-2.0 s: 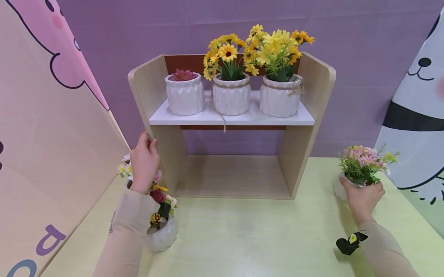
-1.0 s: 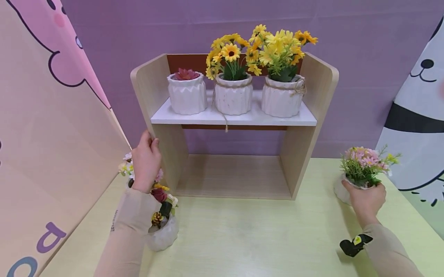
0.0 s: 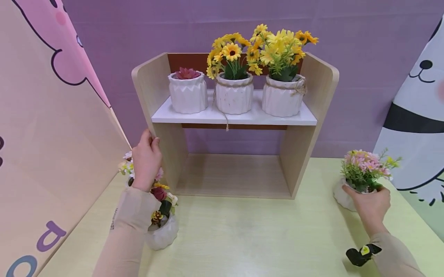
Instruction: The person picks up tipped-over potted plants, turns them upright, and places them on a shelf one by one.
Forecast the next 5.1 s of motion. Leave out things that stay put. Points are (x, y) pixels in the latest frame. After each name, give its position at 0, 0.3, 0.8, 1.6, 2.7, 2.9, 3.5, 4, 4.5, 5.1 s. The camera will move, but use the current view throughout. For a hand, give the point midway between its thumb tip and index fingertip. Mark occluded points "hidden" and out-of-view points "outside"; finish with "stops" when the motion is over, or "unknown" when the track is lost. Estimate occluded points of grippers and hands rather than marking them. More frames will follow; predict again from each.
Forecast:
white pot with pink daisies and green foliage: (360, 180) (360, 182) (354, 184) (340, 186) (318, 190) (313, 190) (294, 188) (276, 184) (261, 178) (252, 173)
right hand: (352, 184) (352, 186) (348, 188) (334, 191) (312, 197) (308, 197) (289, 196) (270, 192) (258, 184) (249, 178)

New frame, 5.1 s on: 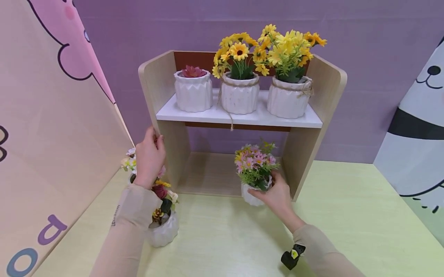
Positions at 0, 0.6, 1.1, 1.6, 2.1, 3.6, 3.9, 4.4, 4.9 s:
white pot with pink daisies and green foliage: (255, 174) (247, 171) (243, 169) (235, 167) (227, 165) (207, 161) stops
right hand: (251, 179) (244, 177) (240, 173) (231, 171) (224, 169) (205, 165) (205, 164) (208, 164) (213, 166)

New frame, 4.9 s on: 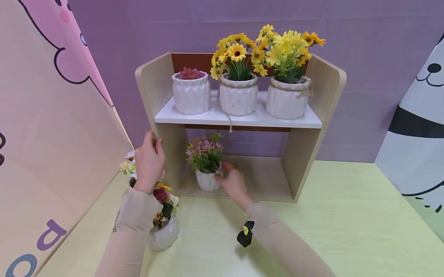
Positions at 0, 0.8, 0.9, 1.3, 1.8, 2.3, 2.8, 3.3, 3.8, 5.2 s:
left hand: (156, 138) (156, 138) (156, 138) (156, 138) (156, 138) (156, 138) (157, 140) (152, 142) (147, 155) (136, 198)
right hand: (213, 168) (238, 163) (243, 162) (264, 157) (285, 149) (307, 143) (310, 139) (307, 137) stops

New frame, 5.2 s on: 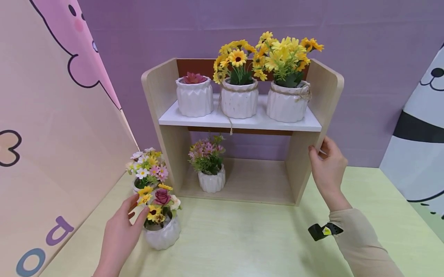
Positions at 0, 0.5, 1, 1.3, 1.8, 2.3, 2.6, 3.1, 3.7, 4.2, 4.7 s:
white pot with red rose and small sunflowers: (161, 217) (161, 217) (161, 217) (161, 216) (161, 216) (170, 212) (180, 211) (199, 208) (218, 202) (230, 196) (240, 191)
left hand: (139, 197) (146, 211) (152, 215) (153, 217) (154, 217) (164, 214) (174, 211) (191, 207) (210, 202) (220, 197) (230, 191)

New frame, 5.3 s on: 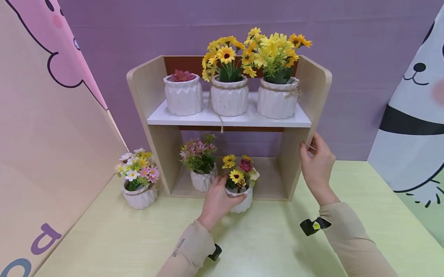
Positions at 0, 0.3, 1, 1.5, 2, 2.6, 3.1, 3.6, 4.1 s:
white pot with red rose and small sunflowers: (239, 184) (241, 182) (248, 178) (253, 175) (261, 172) (270, 170) stops
left hand: (230, 183) (232, 181) (238, 178) (244, 175) (252, 172) (260, 171) (263, 169) (262, 170) (256, 172)

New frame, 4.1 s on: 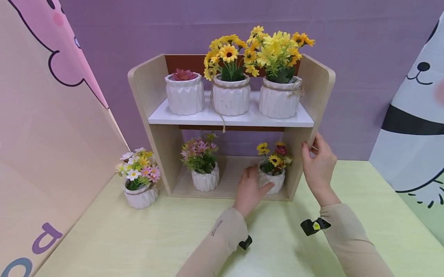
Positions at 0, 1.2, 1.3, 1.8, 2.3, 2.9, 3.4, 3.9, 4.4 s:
left hand: (258, 172) (223, 189) (218, 189) (194, 185) (177, 188) (160, 192) (142, 191) (129, 188) (131, 187)

